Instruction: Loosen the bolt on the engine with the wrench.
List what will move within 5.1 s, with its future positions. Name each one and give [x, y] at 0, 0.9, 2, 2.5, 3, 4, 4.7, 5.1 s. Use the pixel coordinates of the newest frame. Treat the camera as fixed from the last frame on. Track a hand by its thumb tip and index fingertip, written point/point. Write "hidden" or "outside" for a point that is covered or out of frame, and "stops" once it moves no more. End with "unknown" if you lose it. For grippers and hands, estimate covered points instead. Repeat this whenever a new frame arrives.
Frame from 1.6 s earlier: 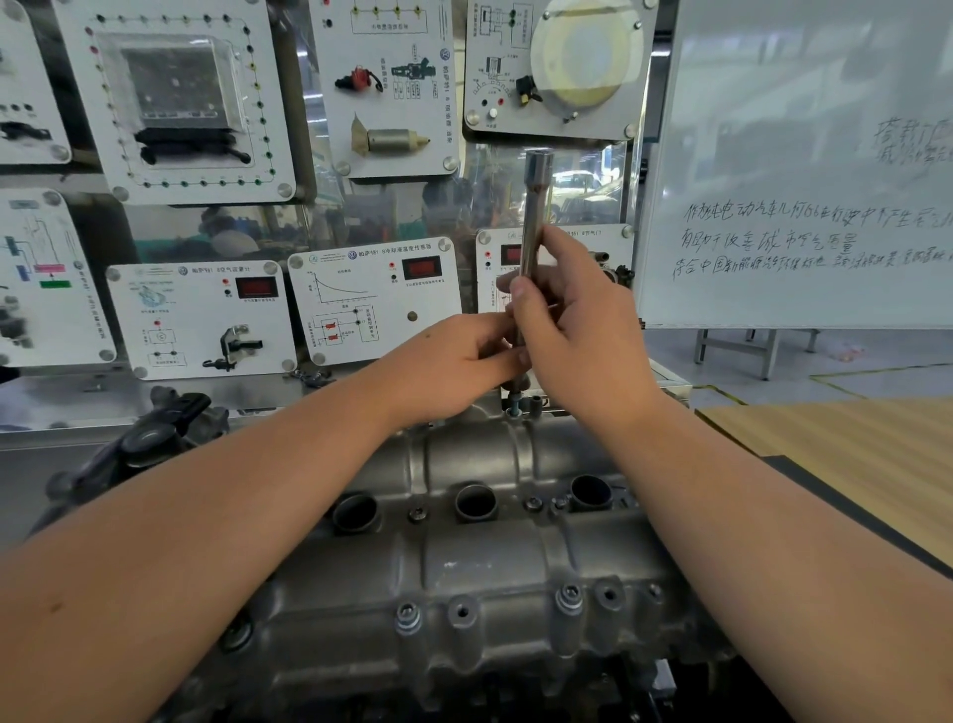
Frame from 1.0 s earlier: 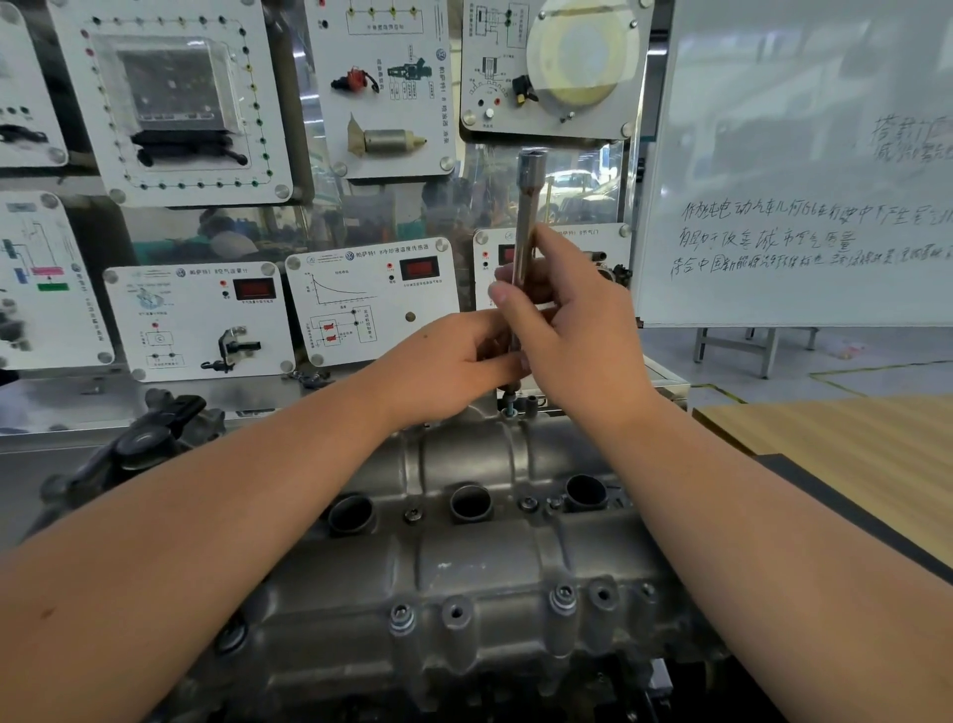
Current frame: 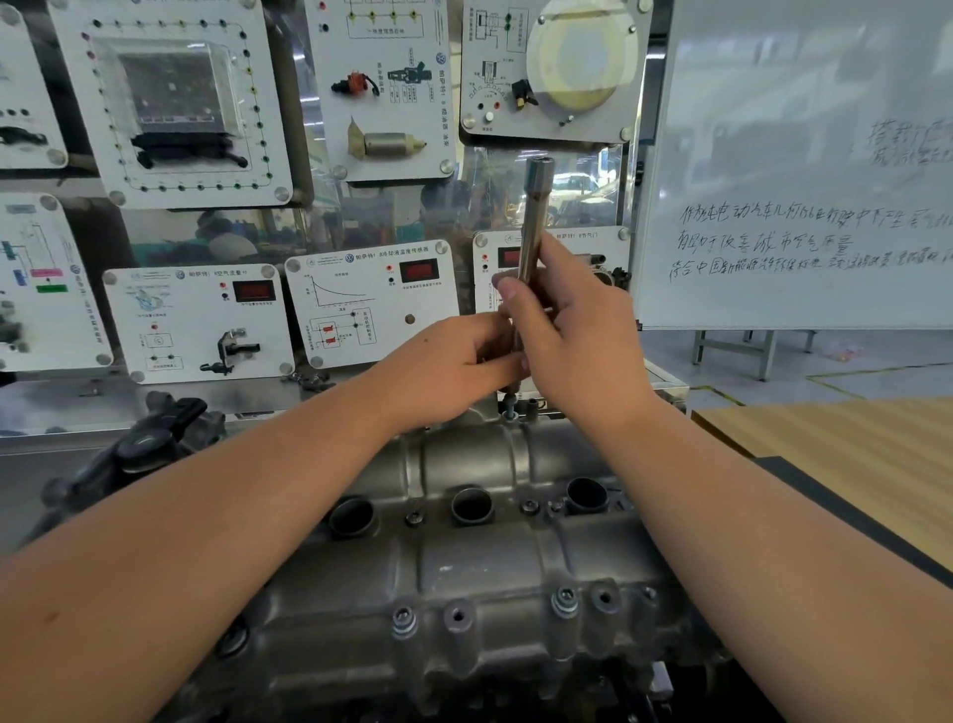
right hand: [513, 278]/[509, 262] [508, 280]/[508, 250] [518, 280]/[513, 239] [511, 280]/[508, 247] [509, 285]/[513, 234] [504, 281]/[525, 209] [517, 277]/[507, 248] [514, 277]/[505, 256]

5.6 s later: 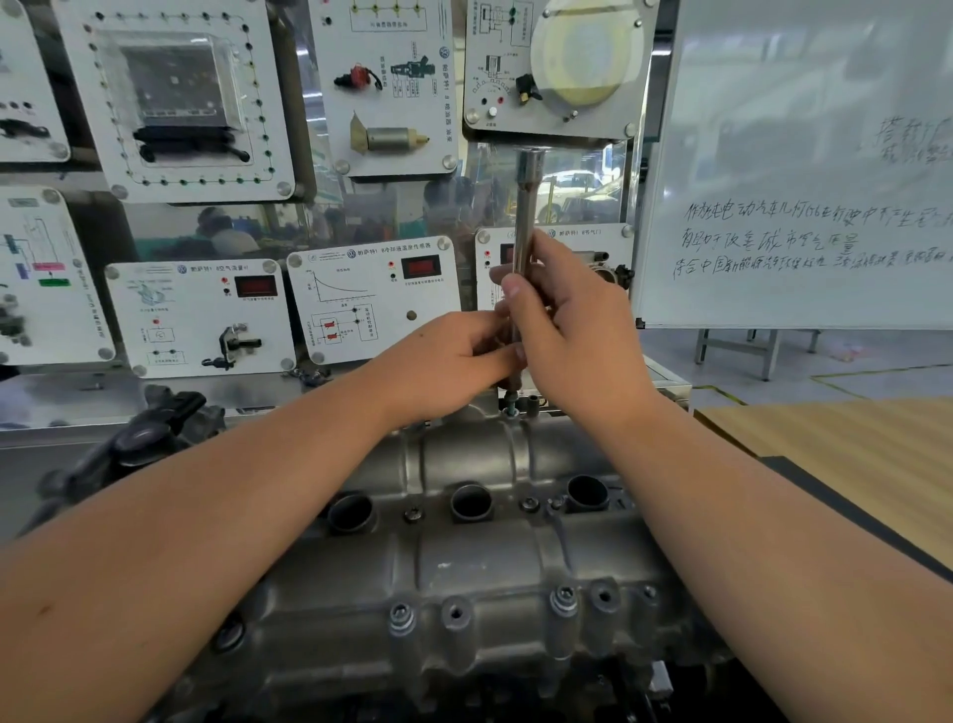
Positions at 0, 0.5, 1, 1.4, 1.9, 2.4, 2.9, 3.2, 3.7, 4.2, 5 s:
right hand: [516, 273]/[507, 234] [516, 270]/[516, 219] [504, 275]/[526, 205] [506, 273]/[527, 216] [502, 280]/[518, 220] [509, 274]/[510, 244] [512, 274]/[509, 249] [503, 279]/[519, 225] [506, 274]/[511, 235] [511, 273]/[504, 262] [511, 275]/[503, 260]

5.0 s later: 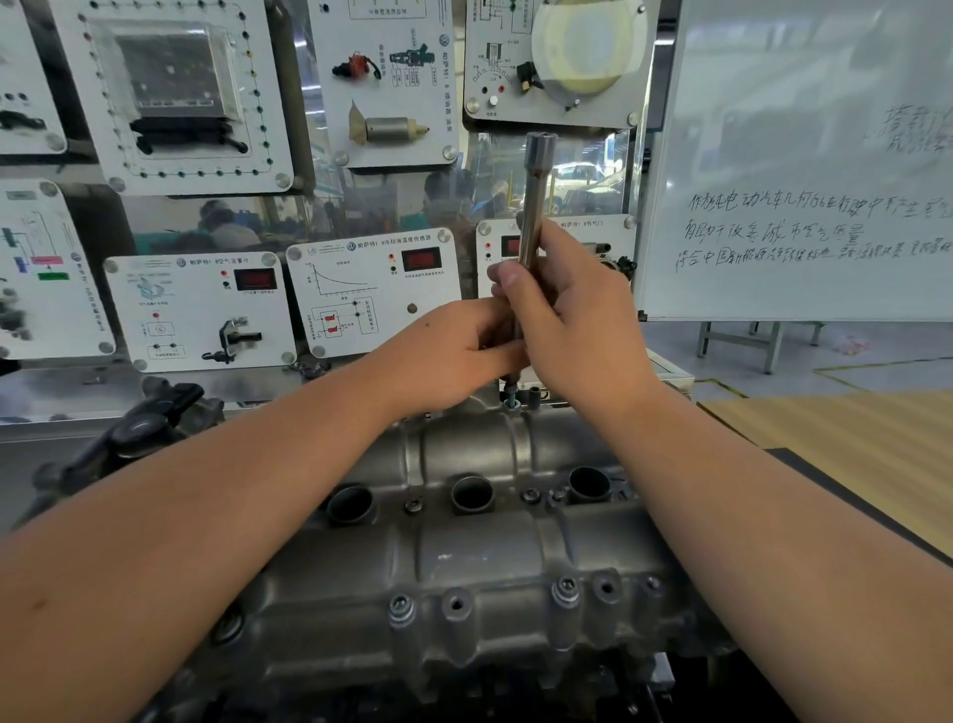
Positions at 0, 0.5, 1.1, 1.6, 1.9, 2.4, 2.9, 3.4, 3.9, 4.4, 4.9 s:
right hand: [511, 264]/[504, 249] [506, 263]/[492, 251] [502, 269]/[504, 217] [500, 270]/[518, 213] [510, 264]/[507, 228] [500, 268]/[521, 203] [500, 273]/[509, 225] [509, 271]/[504, 261] [516, 266]/[510, 259] [506, 269]/[501, 232] [493, 275]/[504, 232]

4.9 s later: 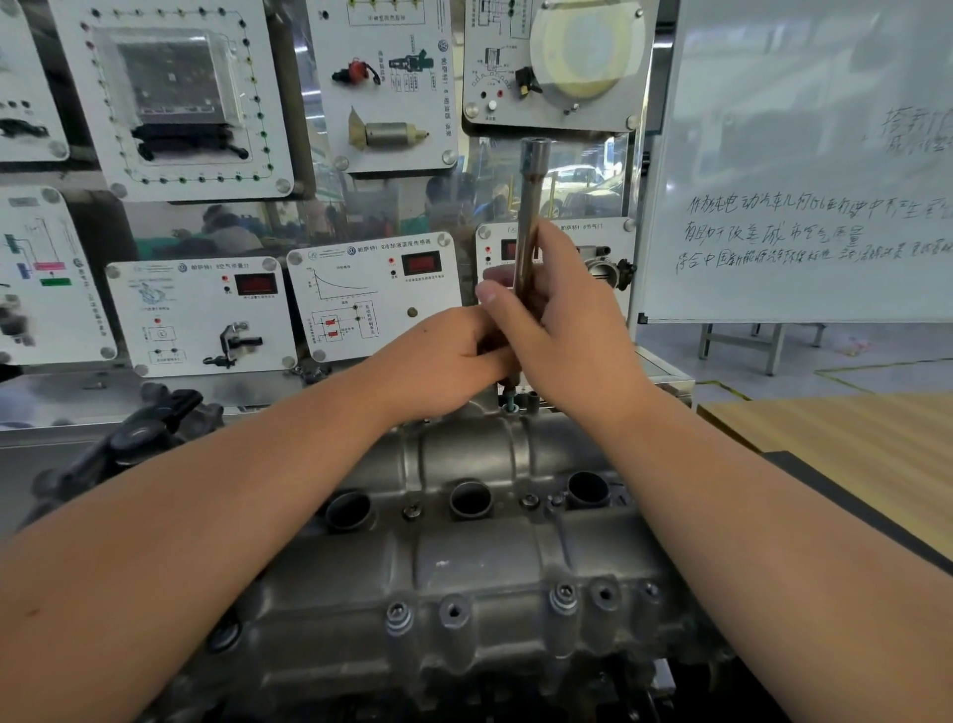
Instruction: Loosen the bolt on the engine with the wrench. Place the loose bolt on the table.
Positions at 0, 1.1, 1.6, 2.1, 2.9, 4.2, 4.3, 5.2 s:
long steel socket wrench: [523, 258] [526, 257] [523, 258] [509, 254] [416, 229] hidden hidden hidden
long dark bolt: [509, 402] [509, 402] [510, 403] [509, 400] [514, 338] hidden hidden hidden
left hand: [527, 344]/[540, 347] [523, 339]/[536, 351] [523, 345]/[534, 353] [524, 329]/[516, 353] [469, 269]/[472, 307] unknown
right hand: [491, 280]/[502, 237] [508, 273]/[493, 249] [497, 280]/[500, 231] [524, 255]/[497, 252] [515, 306]/[526, 291] unknown

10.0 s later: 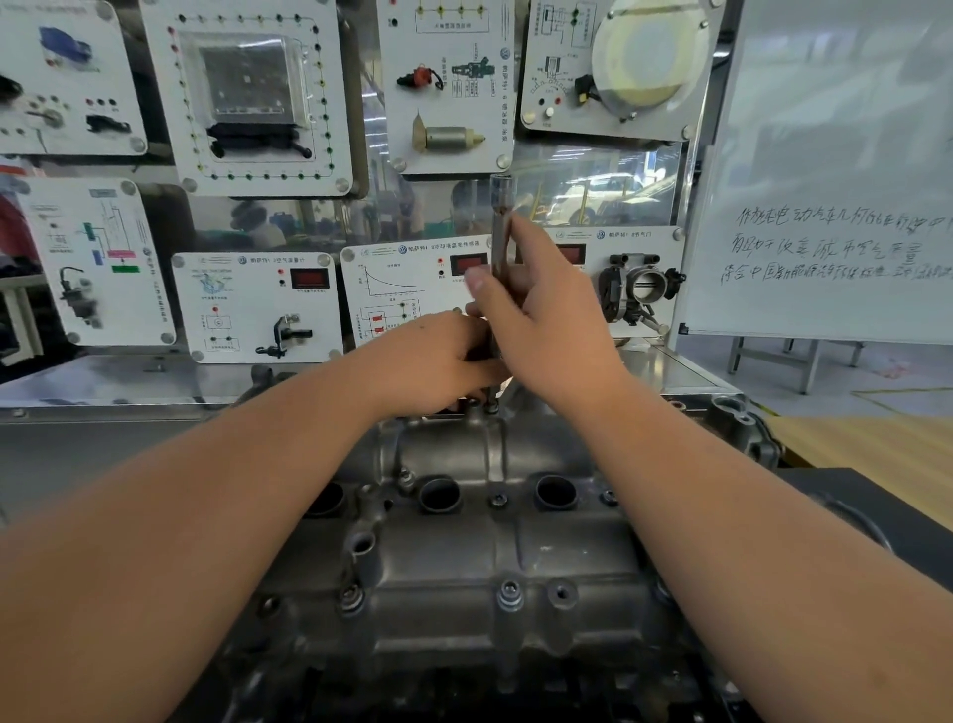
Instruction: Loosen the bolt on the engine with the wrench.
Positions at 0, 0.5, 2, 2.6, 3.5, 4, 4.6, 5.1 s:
right hand: [470, 275]/[484, 228] [469, 275]/[488, 225] [479, 274]/[487, 238] [493, 266]/[488, 253] [489, 270]/[492, 229] [491, 273]/[491, 241] [474, 278]/[488, 243] [483, 276]/[484, 260]

